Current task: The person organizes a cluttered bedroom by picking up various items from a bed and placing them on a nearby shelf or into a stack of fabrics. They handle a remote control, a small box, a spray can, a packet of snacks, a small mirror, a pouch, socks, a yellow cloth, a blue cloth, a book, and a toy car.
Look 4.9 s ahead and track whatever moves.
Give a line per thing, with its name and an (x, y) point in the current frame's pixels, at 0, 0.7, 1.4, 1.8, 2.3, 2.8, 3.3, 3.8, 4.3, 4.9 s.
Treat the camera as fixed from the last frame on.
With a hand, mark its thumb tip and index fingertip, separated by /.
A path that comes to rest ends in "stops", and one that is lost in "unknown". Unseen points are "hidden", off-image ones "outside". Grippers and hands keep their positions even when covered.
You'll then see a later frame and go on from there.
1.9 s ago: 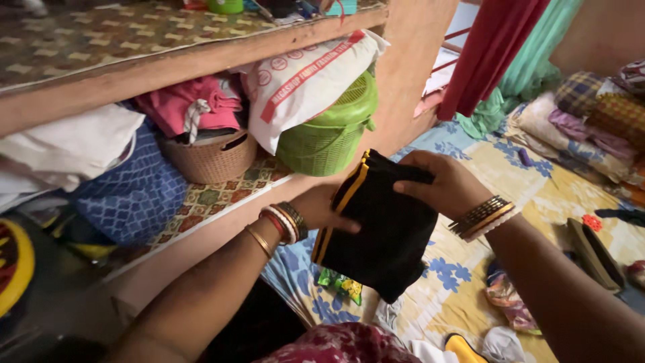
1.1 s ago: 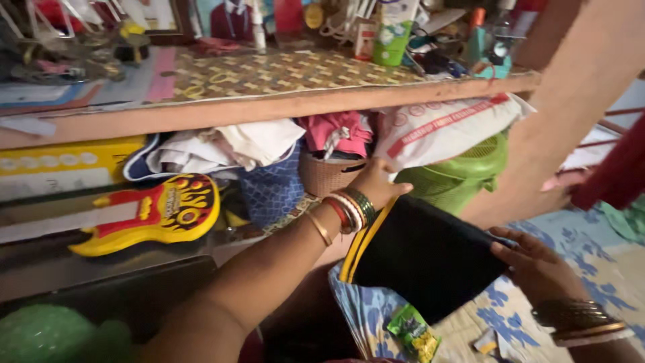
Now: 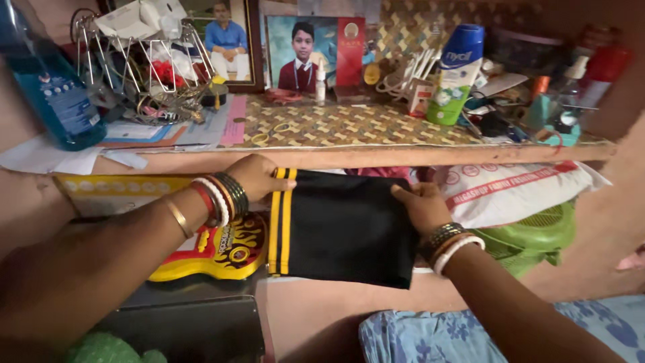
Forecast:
black shorts with yellow stripes: (343, 227) (296, 213) (304, 188) (287, 184) (292, 176) stops
left hand: (293, 185)/(287, 185) (244, 180)/(246, 174) (261, 174)/(266, 167) (263, 176)/(260, 169) (290, 202)/(272, 176) (416, 256)/(425, 211) outside/(530, 336) outside outside outside
right hand: (396, 191)/(404, 195) (328, 192)/(331, 175) (332, 180)/(336, 166) (314, 207)/(315, 174) (326, 205)/(329, 167) (480, 262)/(498, 226) outside outside outside outside

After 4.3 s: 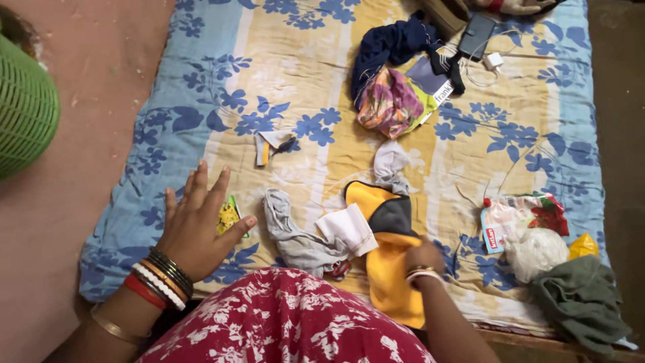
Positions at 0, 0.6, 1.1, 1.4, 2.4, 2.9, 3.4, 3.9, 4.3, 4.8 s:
folded white cloth: (348, 231) (349, 231) (317, 187) (304, 203) (240, 269) (291, 241) (275, 289) stops
small pale lavender cloth: (391, 160) (391, 160) (391, 160) (391, 160) (366, 173) (341, 160) (221, 260) (9, 355) outside outside
yellow and grey towel: (388, 247) (397, 232) stops
left hand: (251, 221)/(224, 169) (250, 222)/(224, 174) (285, 204)/(287, 196) (301, 194)/(309, 197) (225, 266)/(239, 266) (282, 262)/(268, 249) (191, 265)/(179, 240) outside outside outside
right hand: (418, 249)/(423, 237) (362, 235)/(377, 235) (318, 209)/(331, 198) (315, 231)/(321, 210) (374, 170)/(375, 177) (360, 154)/(361, 154) (227, 227)/(218, 217) outside outside outside

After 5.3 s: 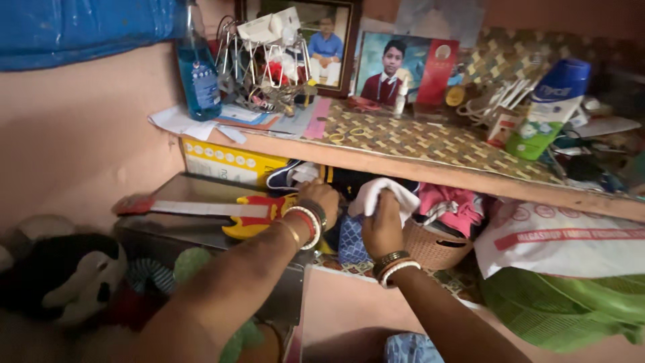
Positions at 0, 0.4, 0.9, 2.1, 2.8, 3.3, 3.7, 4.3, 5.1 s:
small pale lavender cloth: (383, 197) (355, 185) (368, 185) hidden hidden hidden hidden hidden hidden
left hand: (333, 209)/(330, 204) (329, 207)/(329, 204) (333, 201)/(333, 200) (339, 200)/(337, 196) outside/(490, 330) outside outside outside outside
right hand: (369, 207)/(375, 190) (350, 210)/(344, 194) (334, 231)/(338, 211) (402, 230)/(404, 211) outside outside outside outside unknown

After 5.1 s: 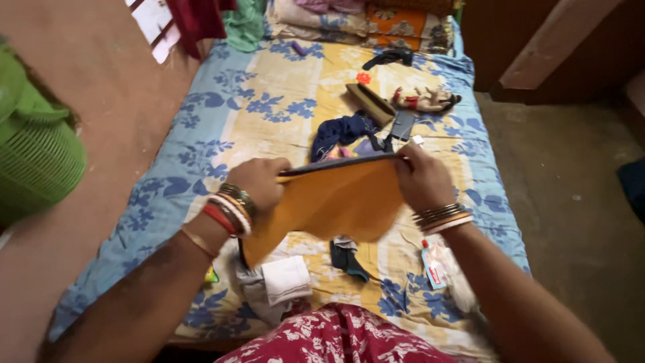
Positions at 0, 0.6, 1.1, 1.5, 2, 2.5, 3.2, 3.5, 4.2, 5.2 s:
yellow and grey towel: (322, 202) (609, 248) outside hidden outside outside outside hidden hidden hidden
left hand: (281, 181)/(288, 175) (307, 152)/(309, 155) (557, 152)/(547, 145) outside outside outside outside outside unknown
right hand: (394, 162)/(397, 159) (550, 197)/(554, 198) (593, 160)/(594, 162) outside outside outside outside outside unknown

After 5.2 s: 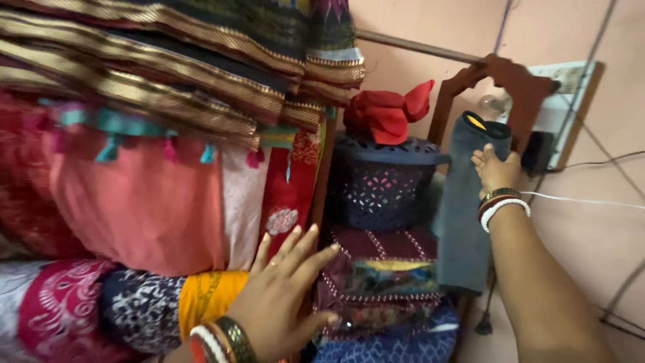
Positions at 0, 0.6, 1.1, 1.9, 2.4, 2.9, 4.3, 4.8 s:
yellow and grey towel: (470, 202) (451, 207) (461, 221) hidden hidden hidden hidden hidden
left hand: (333, 318)/(332, 246) (314, 280)/(332, 251) (334, 322)/(331, 262) outside outside unknown
right hand: (487, 145)/(496, 148) (463, 152)/(477, 141) (443, 201)/(451, 186) unknown

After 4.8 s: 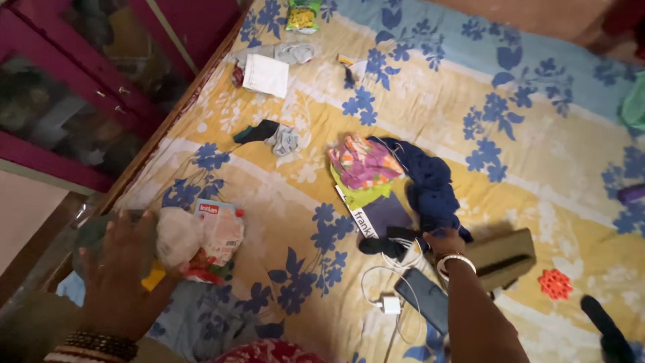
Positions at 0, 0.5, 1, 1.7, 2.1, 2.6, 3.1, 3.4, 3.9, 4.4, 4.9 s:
navy blue cloth: (430, 187) (428, 179) (347, 192) outside outside outside hidden hidden hidden hidden hidden
left hand: (183, 268)/(145, 212) (183, 272)/(145, 215) (172, 253)/(184, 238) outside outside unknown
right hand: (424, 233)/(450, 224) (413, 217)/(429, 225) (355, 207)/(345, 195) outside outside unknown

